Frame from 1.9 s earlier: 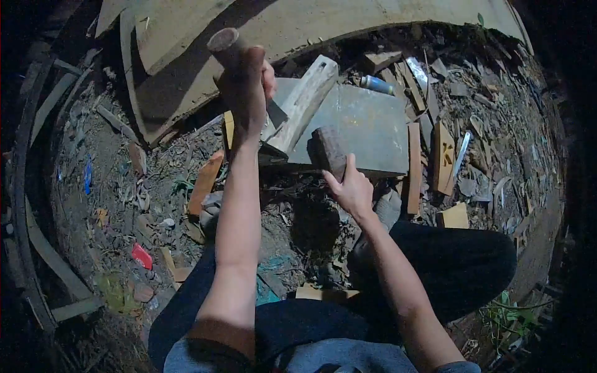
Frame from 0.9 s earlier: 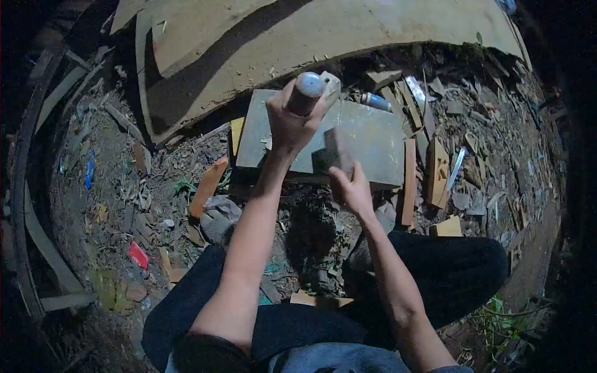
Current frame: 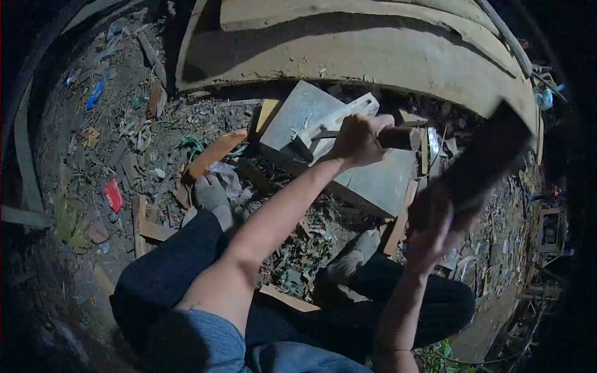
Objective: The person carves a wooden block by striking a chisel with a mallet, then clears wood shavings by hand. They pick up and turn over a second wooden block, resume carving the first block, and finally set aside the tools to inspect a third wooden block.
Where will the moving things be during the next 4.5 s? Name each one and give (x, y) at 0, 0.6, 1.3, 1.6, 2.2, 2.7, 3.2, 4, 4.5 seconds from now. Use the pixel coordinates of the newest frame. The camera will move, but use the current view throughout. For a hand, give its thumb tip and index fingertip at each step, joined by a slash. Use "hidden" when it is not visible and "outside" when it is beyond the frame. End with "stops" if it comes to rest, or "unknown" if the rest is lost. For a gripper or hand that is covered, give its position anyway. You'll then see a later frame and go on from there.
wood-handled chisel: (378, 138) (317, 77) (327, 86) (298, 79) (318, 72) (313, 77) (343, 70) (353, 80) (347, 67)
dark wooden mallet: (476, 166) (385, 170) (369, 171) (367, 172) (365, 171) (364, 172) (365, 170) (419, 35) (387, 56)
pale slotted wooden block: (334, 126) (341, 124) (356, 122) (356, 122) (356, 122) (356, 122) (352, 123) (351, 130) (351, 130)
left hand: (390, 138)/(385, 132) (313, 49)/(330, 61) (353, 80)/(347, 82) (298, 44)/(299, 63) (342, 57)/(325, 55) (328, 51)/(323, 68) (363, 68)/(353, 74) (375, 86)/(370, 71) (367, 73)/(361, 69)
right hand: (428, 199)/(455, 180) (384, 174)/(381, 176) (364, 178)/(364, 179) (362, 178)/(366, 177) (360, 179)/(367, 177) (359, 180)/(364, 180) (359, 179)/(364, 178) (406, 52)/(411, 47) (380, 82)/(407, 77)

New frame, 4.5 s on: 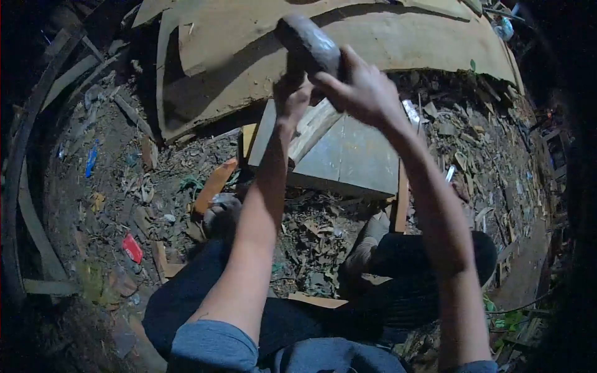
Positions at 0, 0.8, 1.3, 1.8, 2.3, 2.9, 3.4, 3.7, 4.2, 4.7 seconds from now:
wood-handled chisel: (295, 75) (290, 87) (273, 93) (325, 93) (344, 104) (317, 89) (338, 98) (352, 110) (357, 123) (355, 124)
dark wooden mallet: (317, 54) (341, 174) (340, 173) (339, 175) (338, 176) (338, 176) (340, 170) (474, 114) (412, 122) (411, 129)
left hand: (313, 74)/(309, 72) (309, 71)/(298, 72) (242, 63)/(267, 60) (323, 71)/(336, 93) (347, 88)/(351, 113) (345, 88)/(331, 93) (358, 100)/(350, 99) (368, 113)/(364, 106) (376, 126)/(370, 115) (377, 126)/(376, 115)
right hand: (317, 78)/(343, 64) (335, 183)/(349, 182) (334, 183)/(352, 183) (330, 189)/(351, 181) (331, 189)/(351, 183) (331, 189)/(351, 181) (332, 184)/(350, 179) (468, 140)/(452, 131) (406, 146)/(418, 132) (406, 141)/(408, 127)

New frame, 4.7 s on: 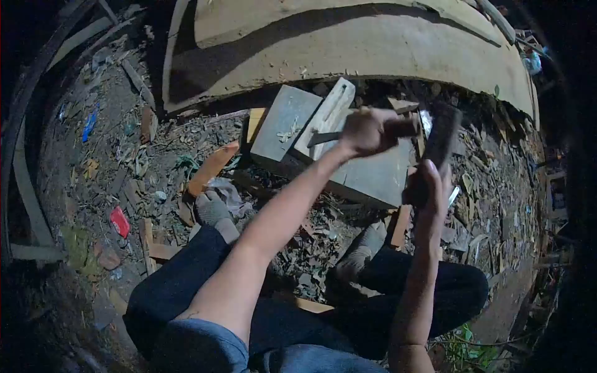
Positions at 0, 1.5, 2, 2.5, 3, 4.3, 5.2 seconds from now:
wood-handled chisel: (375, 131) (282, 92) (315, 84) (309, 83) (273, 97) (324, 86) (382, 140)
dark wooden mallet: (437, 151) (375, 165) (390, 127) (371, 59) (353, 171) (345, 170) (348, 183)
pale slotted wooden block: (325, 119) (337, 119) (343, 129) (343, 129) (337, 124) (328, 118) (328, 118)
left hand: (399, 138)/(400, 126) (294, 65)/(276, 66) (336, 76)/(317, 69) (324, 74)/(307, 64) (277, 67)/(267, 75) (347, 69)/(333, 81) (400, 145)/(392, 136)
right hand: (430, 164)/(432, 147) (370, 175)/(377, 171) (387, 146)/(388, 131) (360, 104)/(396, 88) (347, 174)/(355, 174) (338, 183)/(357, 182) (335, 186)/(356, 179)

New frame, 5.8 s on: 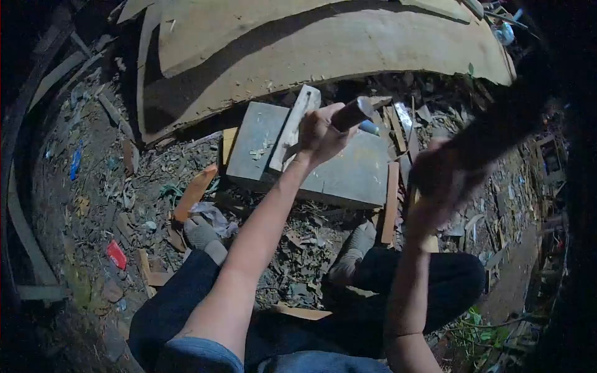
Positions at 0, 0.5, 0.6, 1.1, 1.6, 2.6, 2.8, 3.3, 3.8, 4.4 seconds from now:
wood-handled chisel: (336, 121) (337, 120) (310, 110) (284, 103) (261, 110) (282, 101) (248, 110) (245, 113) (275, 99) (256, 100)
dark wooden mallet: (485, 135) (390, 136) (382, 142) (324, 181) (321, 181) (311, 186) (312, 186) (312, 187) (385, 62) (330, 105)
pale slotted wooden block: (294, 128) (294, 128) (278, 144) (294, 132) stops
left hand: (357, 125)/(348, 120) (357, 125)/(345, 121) (336, 103)/(328, 109) (276, 77)/(285, 80) (268, 76)/(263, 85) (300, 97)/(286, 92) (250, 78)/(244, 85) (250, 82)/(244, 96) (294, 85)/(278, 88) (273, 84)/(264, 78)
right hand: (450, 159)/(439, 143) (381, 153)/(385, 138) (376, 155)/(375, 146) (317, 196)/(336, 194) (314, 199)/(333, 196) (306, 204)/(327, 194) (307, 206)/(328, 194) (306, 207)/(327, 194) (378, 98)/(397, 62) (324, 127)/(340, 120)

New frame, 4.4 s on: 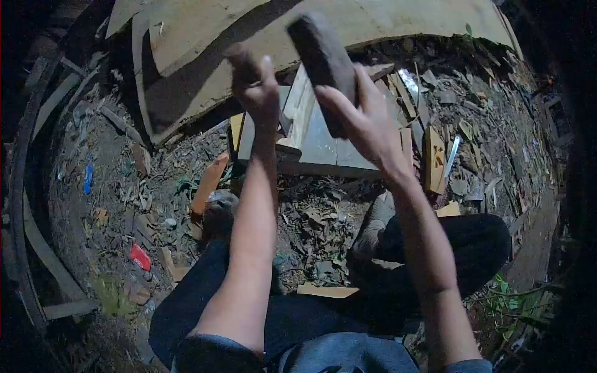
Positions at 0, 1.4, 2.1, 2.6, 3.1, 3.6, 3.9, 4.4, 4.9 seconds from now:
wood-handled chisel: (254, 79) (245, 104) (236, 110) (291, 62) (280, 73) (298, 78) (344, 105) (346, 112) (296, 79)
dark wooden mallet: (326, 70) (332, 150) (331, 150) (330, 150) (330, 151) (330, 150) (428, 73) (397, 117) (379, 134)
pale slotted wooden block: (298, 110) (304, 98) (304, 97) (304, 97) (304, 97) (304, 97) (304, 97) (304, 97) (268, 125)
left hand: (268, 61)/(259, 57) (202, 78)/(227, 77) (193, 81)/(218, 81) (298, 48)/(307, 52) (273, 61)/(288, 72) (325, 67)/(313, 63) (358, 100)/(350, 93) (366, 109)/(359, 101) (323, 61)/(311, 65)
right hand: (323, 90)/(340, 84) (327, 162)/(347, 156) (326, 164)/(347, 155) (326, 166)/(348, 153) (325, 167)/(347, 156) (326, 164)/(348, 156) (430, 87)/(416, 93) (395, 136)/(407, 115) (374, 144)/(377, 135)

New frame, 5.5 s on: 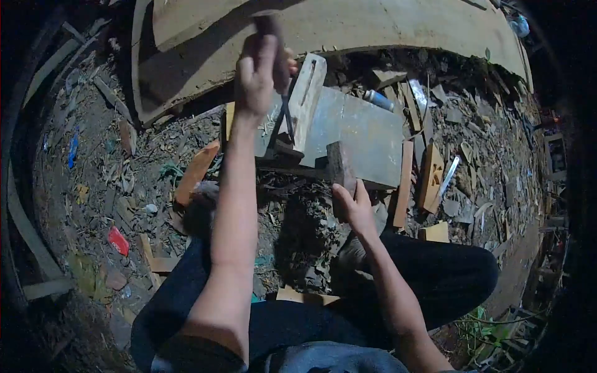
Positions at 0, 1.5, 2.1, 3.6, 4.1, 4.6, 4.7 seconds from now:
wood-handled chisel: (279, 75) (273, 63) (248, 103) (303, 68) (290, 90) (305, 77) (317, 79)
dark wooden mallet: (341, 174) outside (375, 88) (371, 143) (372, 143) (404, 35) (386, 0)
pale slotted wooden block: (301, 105) (322, 117) (330, 101) (360, 99) stops
left hand: (269, 40)/(284, 43) (290, 48)/(276, 45) (227, 72)/(226, 85) (301, 26)/(296, 40) (275, 49)/(278, 69) (319, 58)/(296, 56) (331, 63)/(309, 56)
right hand: (338, 186)/(343, 183) outside (381, 100)/(384, 92) (379, 161)/(382, 133) (378, 162)/(384, 136) (414, 81)/(413, 43) (411, 71)/(412, 18)

